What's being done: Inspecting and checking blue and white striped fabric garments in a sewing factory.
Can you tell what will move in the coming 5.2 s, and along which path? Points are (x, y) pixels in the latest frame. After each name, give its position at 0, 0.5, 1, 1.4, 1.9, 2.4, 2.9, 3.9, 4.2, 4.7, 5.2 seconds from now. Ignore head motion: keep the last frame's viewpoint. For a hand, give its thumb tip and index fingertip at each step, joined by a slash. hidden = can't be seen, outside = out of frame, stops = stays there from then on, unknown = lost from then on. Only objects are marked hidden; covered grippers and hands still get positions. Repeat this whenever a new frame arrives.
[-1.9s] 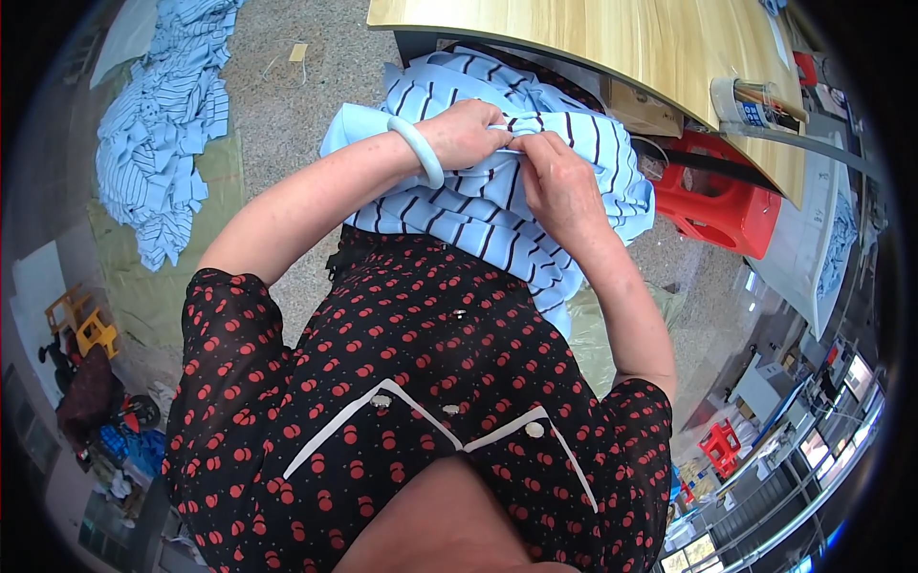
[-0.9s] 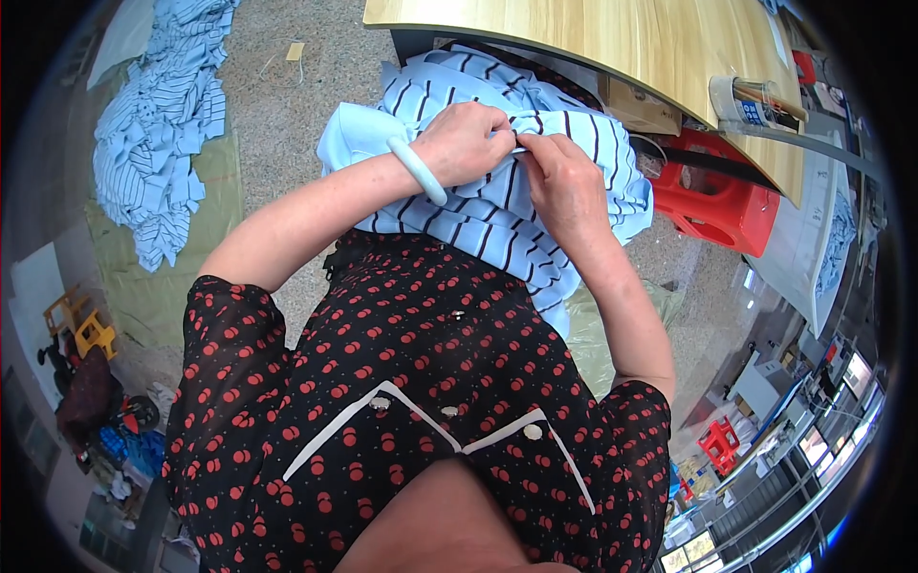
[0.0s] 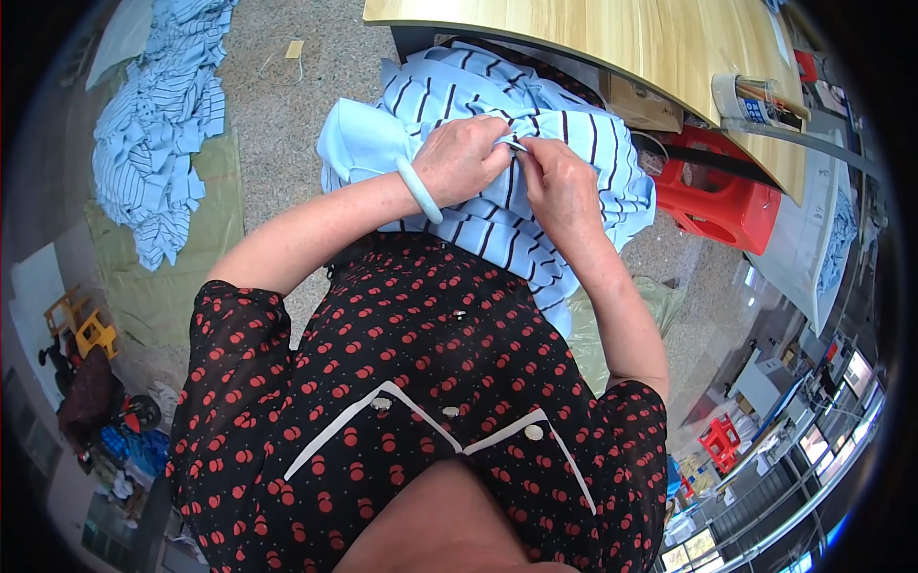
light blue striped buttoned shirt: (509, 169) (508, 170) (487, 160) (504, 175) (510, 183) (512, 178) (512, 179) (520, 176) stops
left hand: (502, 149)/(500, 138) (497, 152)/(497, 142) (464, 171)/(465, 170) (515, 165)/(496, 151) (512, 168)/(514, 157) (521, 157)/(515, 151) (530, 156)/(518, 156) (515, 155)/(508, 150) (510, 158)/(506, 152) (520, 156)/(518, 148) (556, 163)/(553, 149)
right hand: (526, 156)/(527, 145) (529, 159)/(525, 148) (503, 182)/(503, 171) (534, 199)/(534, 188) (531, 193)/(528, 184) (543, 186)/(540, 173) (543, 176)/(540, 165) (544, 172)/(538, 149) (543, 172)/(536, 154) (563, 170)/(565, 158) (582, 182)/(581, 169)

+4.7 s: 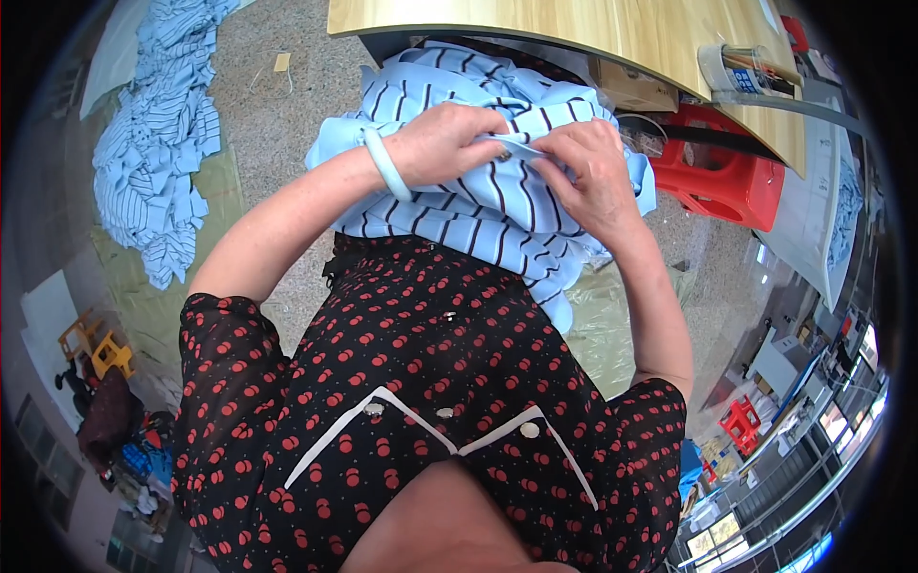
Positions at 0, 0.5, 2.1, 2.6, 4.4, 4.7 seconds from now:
light blue striped buttoned shirt: (499, 169) (504, 174) (510, 180) (508, 173) (482, 147) (477, 146)
left hand: (500, 151)/(499, 143) (539, 155)/(536, 140) (559, 156)/(550, 145) (564, 147)/(552, 153) (545, 162)/(546, 156) (544, 161)/(545, 154)
right hand: (547, 161)/(547, 148) (567, 171)/(565, 158) (581, 170)/(574, 157) (584, 166)/(578, 151) (577, 171)/(572, 156) (567, 173)/(565, 160)

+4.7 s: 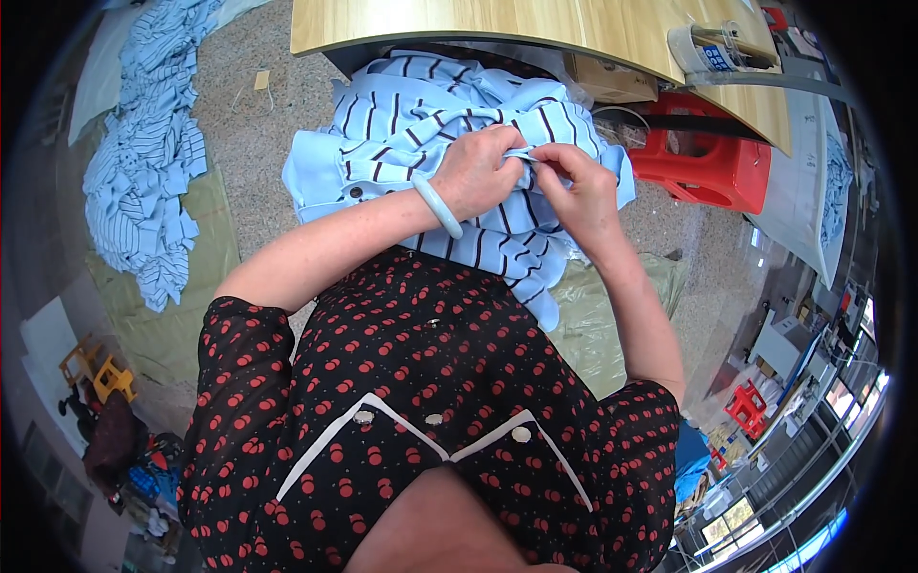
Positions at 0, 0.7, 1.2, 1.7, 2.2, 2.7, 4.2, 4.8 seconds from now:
light blue striped buttoned shirt: (448, 150) (449, 143) (444, 149) (444, 148) (502, 161) (505, 166) hidden hidden
light blue striped buttoned shirt: hidden hidden hidden hidden hidden hidden (459, 124) (486, 127)
left hand: (515, 159)/(517, 153) (508, 157)/(505, 157) (511, 157)/(509, 157) (509, 159)/(510, 157) (513, 170)/(510, 168) (509, 133)/(508, 130) unknown
right hand: (539, 169)/(537, 156) (537, 163)/(531, 145) (538, 160)/(536, 144) (534, 158)/(535, 146) (627, 154)/(642, 152) (600, 207)/(599, 216) (650, 41)/(632, 34) (557, 169)/(551, 139)

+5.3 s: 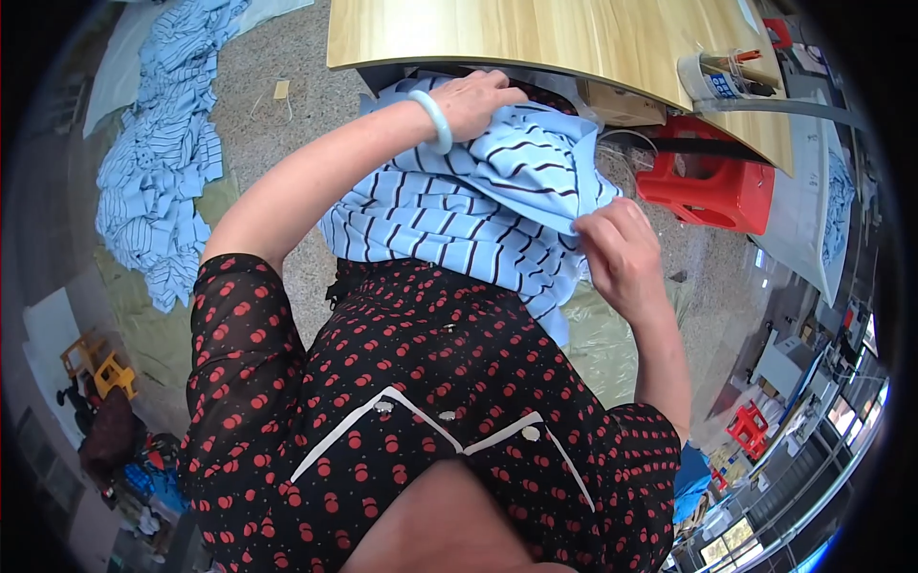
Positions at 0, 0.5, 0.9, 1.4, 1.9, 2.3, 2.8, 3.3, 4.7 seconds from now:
light blue striped buttoned shirt: (524, 160) (543, 158) (496, 157) (492, 155) (467, 156) (464, 162) (466, 165) (474, 159) (461, 166)
left hand: (483, 107)/(513, 102) (404, 120)/(414, 99) (368, 168)/(375, 158) (386, 157)/(373, 150) (355, 148)/(364, 137) (347, 153)/(353, 164) (345, 157)/(357, 165) (368, 123)/(367, 130) (358, 168)/(358, 177)
right hand: (593, 236)/(588, 228) (714, 252)/(721, 243) (675, 230)/(676, 218) (435, 176)/(433, 162) (437, 226)/(431, 218) (392, 217)/(390, 210) (380, 224)/(381, 220) (366, 203)/(370, 194) (368, 177)/(365, 171)

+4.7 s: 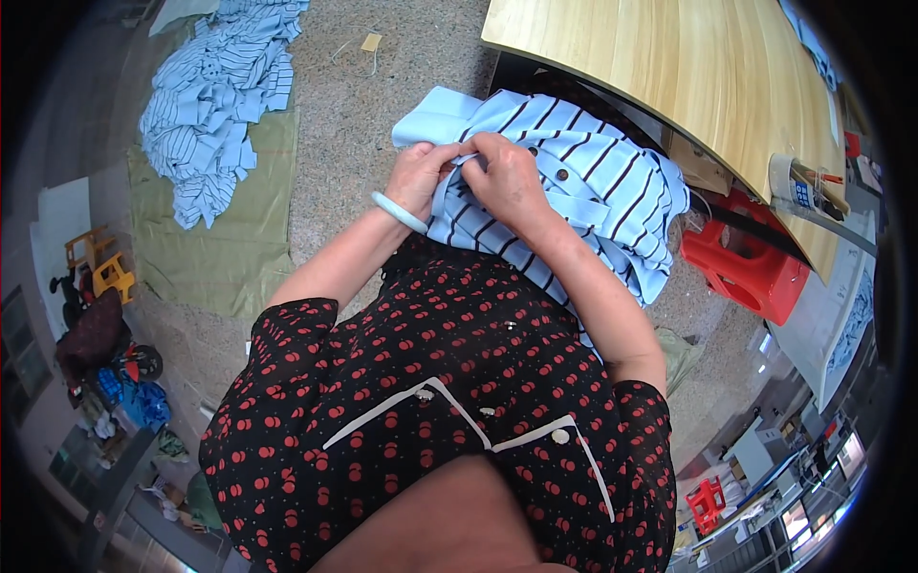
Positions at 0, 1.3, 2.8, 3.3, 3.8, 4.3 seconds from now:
light blue striped buttoned shirt: (567, 183) (567, 184) (576, 188) (580, 183) (537, 171) (563, 189)
left hand: (464, 147)/(459, 156) (456, 161)/(449, 161) (458, 140)/(452, 146) (463, 149)/(457, 157) (418, 138)/(417, 151) (469, 152)/(461, 136)
right hand: (474, 161)/(472, 153) (476, 166)/(473, 159) (480, 149)/(478, 147) (481, 158)/(476, 156) (500, 169)/(504, 158) (496, 199)/(497, 190)

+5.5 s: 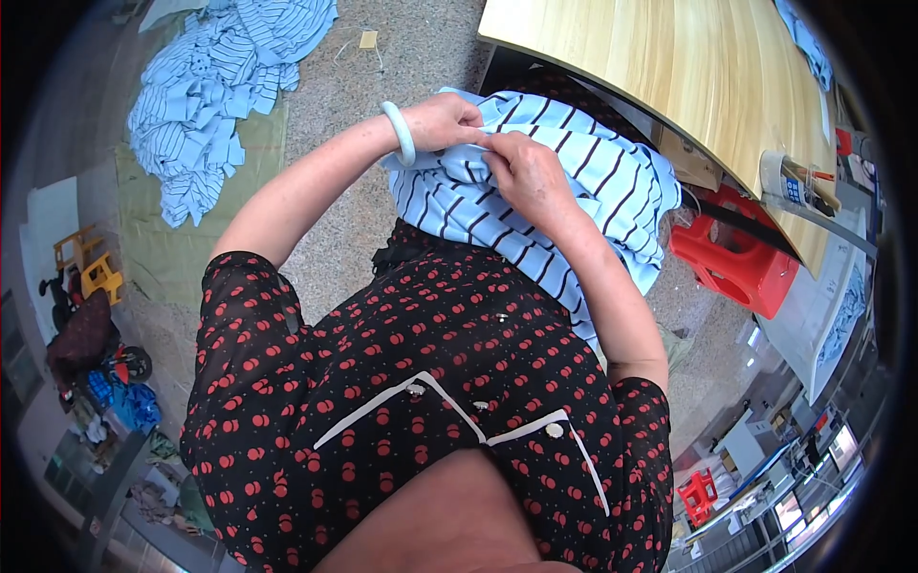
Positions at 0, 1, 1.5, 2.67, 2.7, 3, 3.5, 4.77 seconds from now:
left hand: (481, 142)/(471, 139) (487, 136)/(478, 145) (482, 149)/(481, 139) (471, 159)/(470, 156) (468, 156)/(467, 154) (522, 162)/(518, 143) (532, 154)/(525, 140) (531, 145)/(517, 141)
right hand: (487, 158)/(485, 150) (499, 150)/(497, 137) (504, 155)/(501, 143) (506, 173)/(512, 164) (511, 177)/(518, 166) (533, 200)/(537, 188) (543, 176)/(539, 166) (539, 167)/(539, 158)

